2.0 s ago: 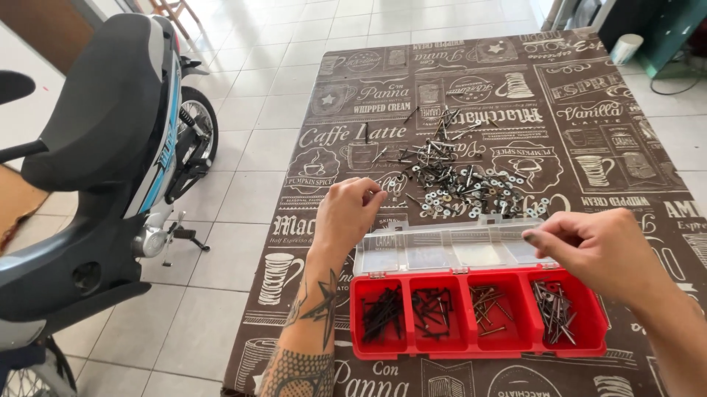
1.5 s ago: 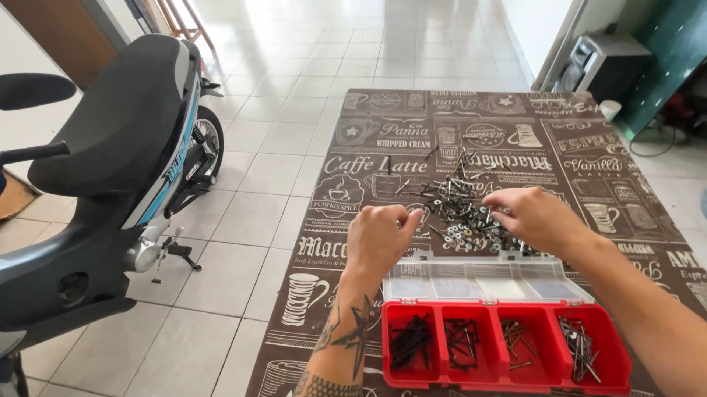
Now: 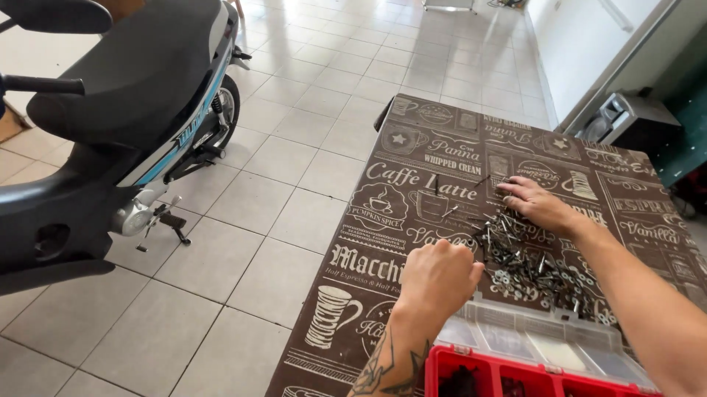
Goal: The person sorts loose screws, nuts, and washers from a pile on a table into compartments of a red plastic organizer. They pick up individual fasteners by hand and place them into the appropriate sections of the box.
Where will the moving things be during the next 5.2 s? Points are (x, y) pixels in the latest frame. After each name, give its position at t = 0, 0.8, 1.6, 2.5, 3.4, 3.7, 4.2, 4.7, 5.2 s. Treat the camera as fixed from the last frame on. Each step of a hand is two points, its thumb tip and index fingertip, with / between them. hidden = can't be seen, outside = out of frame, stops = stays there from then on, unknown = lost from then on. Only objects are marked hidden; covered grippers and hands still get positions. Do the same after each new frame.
long brass screw: hidden hidden (518, 248) (582, 349) outside hidden hidden hidden hidden
brass screw: hidden hidden hidden hidden hidden hidden hidden (590, 306) (591, 367)
left hand: (478, 268)/(461, 280) (485, 275)/(469, 287) (497, 279)/(480, 295) (591, 351)/(592, 348) (523, 276)/(524, 275) (523, 270)/(524, 271) (521, 275)/(521, 270) (543, 307)/(540, 309) (580, 360)/(584, 363)
right hand: (505, 201)/(498, 187) (535, 249)/(520, 248) (524, 254)/(518, 250) (581, 358)/(567, 342) (611, 392)/outside (582, 323)/(568, 303) (526, 258)/(518, 257) (597, 317)/(585, 305) (598, 373)/(583, 359)

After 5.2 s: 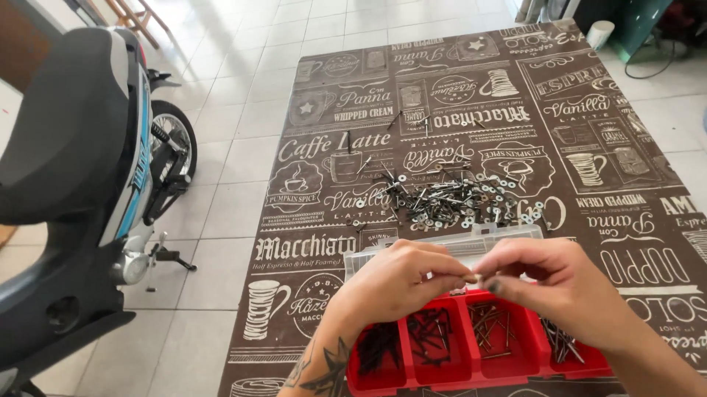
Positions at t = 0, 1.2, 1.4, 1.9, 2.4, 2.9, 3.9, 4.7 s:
left hand: (461, 279)/(472, 279) (352, 218)/(353, 215) (344, 226)/(349, 230) (344, 225)/(349, 226) (453, 268)/(461, 263) (460, 276)/(462, 270) (387, 222)/(391, 216) (439, 205)/(443, 209)
right hand: (487, 284)/(471, 275) (514, 310)/(495, 308) (514, 290)/(501, 291) (524, 264)/(508, 256) (485, 274)/(469, 267) (482, 277)/(479, 274) (539, 244)/(526, 224) (539, 256)/(538, 258)

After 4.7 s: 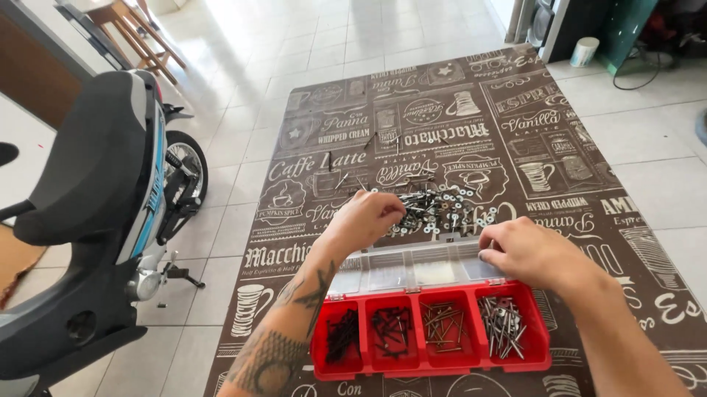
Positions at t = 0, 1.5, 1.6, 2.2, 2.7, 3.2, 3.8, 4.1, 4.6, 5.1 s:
long silver screw: hidden (410, 265) (414, 262) (418, 258) (419, 254) (466, 261) hidden hidden hidden hidden
small steel screw: hidden hidden hidden hidden hidden hidden hidden hidden (475, 223) (436, 258)
left hand: (397, 214)/(402, 218) (406, 273)/(402, 268) (404, 268)/(401, 265) (402, 263)/(403, 261) (403, 263)/(403, 262) (396, 261)/(397, 258) (374, 236)/(375, 236) (379, 239)/(380, 239) (381, 242)/(381, 242) (401, 266)/(404, 260)
right hand: (481, 255)/(484, 258) (417, 271)/(413, 266) (419, 270)/(415, 263) (430, 267)/(427, 258) (436, 261)/(430, 250) (474, 256)/(474, 265) (494, 232)/(495, 240) (486, 227)/(479, 220) (477, 224)/(480, 222) (443, 256)/(438, 263)

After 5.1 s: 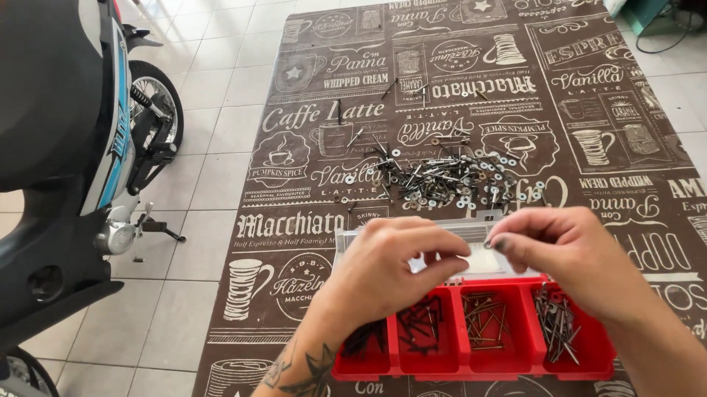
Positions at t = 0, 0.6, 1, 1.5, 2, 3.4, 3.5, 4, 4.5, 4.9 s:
small steel screw: (487, 244) (479, 266) (489, 265) (556, 249) hidden hidden hidden hidden hidden hidden
flat-head silver screw: hidden hidden hidden hidden hidden (523, 193) (524, 192) (539, 189) (486, 270) (480, 268)
left hand: (464, 263)/(468, 254) (482, 264)/(468, 262) (477, 262)/(468, 263) (458, 245)/(453, 240) (457, 244)/(453, 239) (461, 246)/(454, 243) (462, 248)/(454, 247) (466, 254)/(463, 252) (477, 268)/(477, 268) (469, 265)/(474, 272)
right hand: (498, 243)/(489, 250) (484, 269)/(452, 274) (498, 269)/(489, 272) (561, 254)/(550, 265) (551, 279)/(552, 307) (529, 195)/(526, 191) (532, 194)/(525, 189) (533, 201)/(531, 200) (492, 281)/(492, 273) (483, 269)/(491, 250)

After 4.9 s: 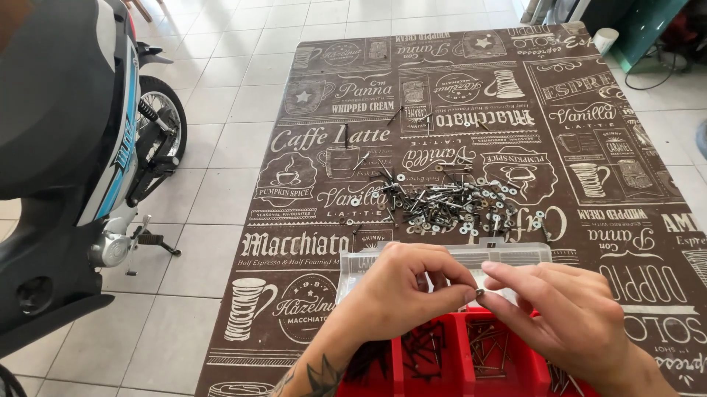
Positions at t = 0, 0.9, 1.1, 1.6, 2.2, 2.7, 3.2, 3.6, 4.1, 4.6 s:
flat-head silver screw: (481, 292) (568, 288) hidden hidden hidden hidden hidden hidden hidden hidden
left hand: (470, 289)/(474, 296) (345, 195)/(346, 191) (343, 202)/(345, 197) (351, 230)/(352, 234) (446, 293)/(449, 291) (451, 295)/(463, 288) (466, 298)/(475, 291) (436, 280)/(442, 280) (339, 213)/(343, 207) (345, 218)/(359, 212)
right hand: (483, 294)/(491, 276) (573, 293)/(562, 294) (568, 317)/(572, 324) (526, 299)/(527, 302) (471, 296)/(466, 282) (470, 291)/(461, 272) (476, 292)/(468, 286) (478, 298)/(477, 295) (455, 353)/(494, 355) (474, 314)/(449, 298)

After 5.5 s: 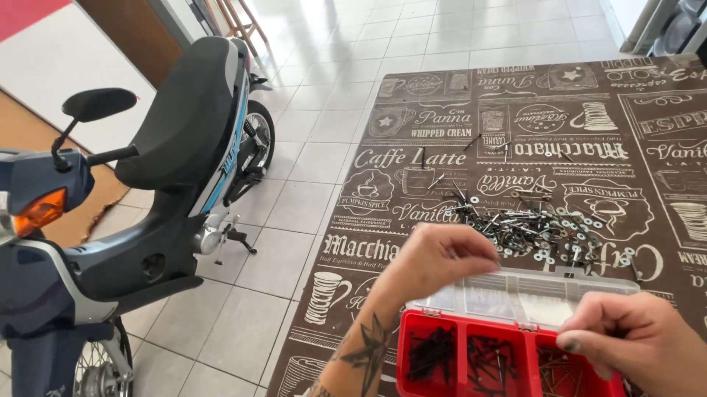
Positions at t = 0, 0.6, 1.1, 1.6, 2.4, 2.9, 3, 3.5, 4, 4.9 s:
silver fastener with wide washer head: hidden (538, 317) (534, 313) (534, 315) (529, 311) (622, 364) outside (636, 393) (636, 393) hidden
dark screw: hidden hidden hidden hidden hidden hidden hidden hidden (585, 272) (541, 324)
left hand: (493, 268)/(496, 262) (530, 319)/(532, 307) (529, 318)/(530, 301) (528, 317)/(532, 304) (526, 319)/(530, 301) (517, 299)/(518, 294) (511, 289)/(513, 283) (487, 251)/(487, 252) (487, 257)/(489, 256) (537, 327)/(536, 323)
right hand: (561, 339)/(570, 351) (542, 330)/(538, 311) (540, 330)/(534, 301) (540, 326)/(542, 311) (536, 323)/(534, 307) (625, 371)/(632, 378) outside (611, 279)/(597, 261) (589, 275)/(590, 268) (547, 334)/(553, 328)

